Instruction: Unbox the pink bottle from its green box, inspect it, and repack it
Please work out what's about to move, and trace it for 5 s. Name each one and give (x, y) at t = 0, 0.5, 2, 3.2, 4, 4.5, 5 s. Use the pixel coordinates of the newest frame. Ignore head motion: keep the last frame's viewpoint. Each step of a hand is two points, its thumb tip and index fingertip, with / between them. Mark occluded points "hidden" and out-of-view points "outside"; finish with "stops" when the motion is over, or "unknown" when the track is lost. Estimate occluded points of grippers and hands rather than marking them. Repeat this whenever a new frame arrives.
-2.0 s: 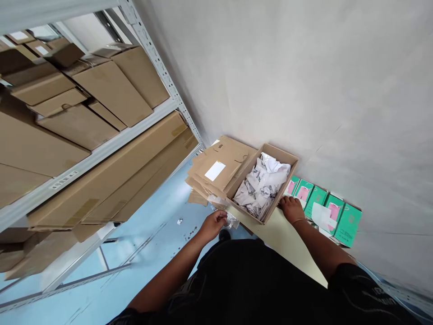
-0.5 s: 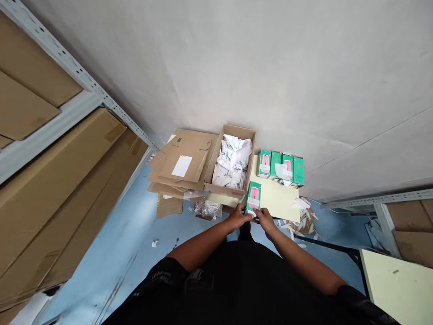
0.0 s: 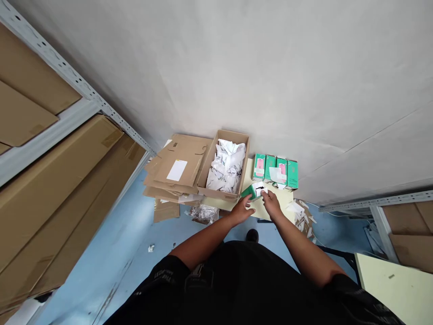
green product box: (253, 192) (253, 193) (304, 218) outside outside outside outside
left hand: (254, 211)/(252, 196) (257, 200)/(252, 189) (309, 234)/(311, 215) outside outside outside outside
right hand: (263, 191)/(260, 193) (263, 189)/(260, 183) (315, 236)/(320, 223) outside outside outside outside

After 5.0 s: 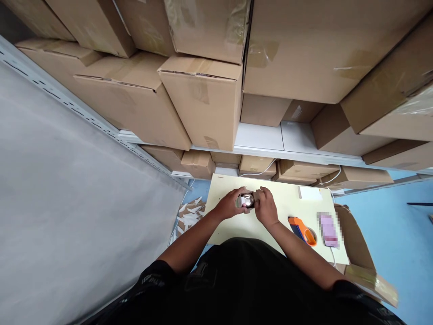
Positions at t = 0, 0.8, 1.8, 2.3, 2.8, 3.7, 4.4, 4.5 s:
pink bottle: (247, 200) (244, 201) (261, 184) (267, 202) (272, 218) (316, 259) (293, 248) (292, 248)
left hand: (246, 211)/(246, 187) (245, 216)/(245, 191) (262, 207)/(251, 178) (258, 215)/(263, 200) (262, 225)/(271, 216) (330, 288)/(301, 248) (292, 269)/(282, 241) (288, 264)/(282, 240)
right hand: (257, 201)/(254, 191) (244, 209)/(245, 200) (274, 170)/(281, 174) (272, 193)/(269, 188) (285, 214)/(274, 209) (334, 262)/(319, 243) (316, 244)/(299, 238) (313, 243)/(295, 238)

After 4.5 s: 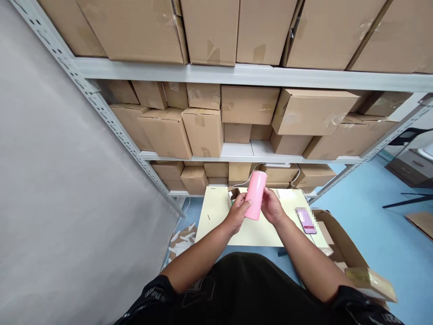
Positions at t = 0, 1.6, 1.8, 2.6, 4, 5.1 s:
green product box: (234, 196) (234, 196) (234, 196) (237, 199) (240, 199) (239, 204)
pink bottle: (256, 195) (254, 202) (253, 201) (263, 206) (239, 192) (238, 196)
right hand: (264, 186)/(258, 192) (257, 194)/(256, 192) (252, 198)/(256, 190) (262, 196)/(267, 197) (237, 198)/(238, 188) (243, 197)/(244, 186)

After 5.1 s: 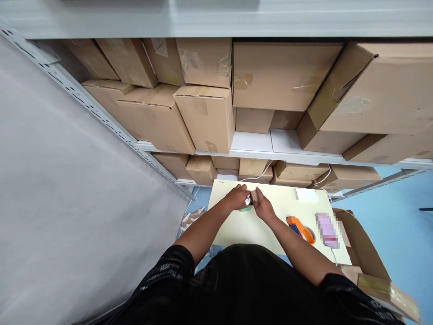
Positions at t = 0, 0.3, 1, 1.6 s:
left hand: (248, 204)/(250, 199) (241, 201)/(239, 190) (244, 201)/(243, 189) (247, 213)/(242, 199)
right hand: (255, 201)/(256, 187) (255, 204)/(256, 192) (252, 203)/(252, 197) (252, 212)/(251, 201)

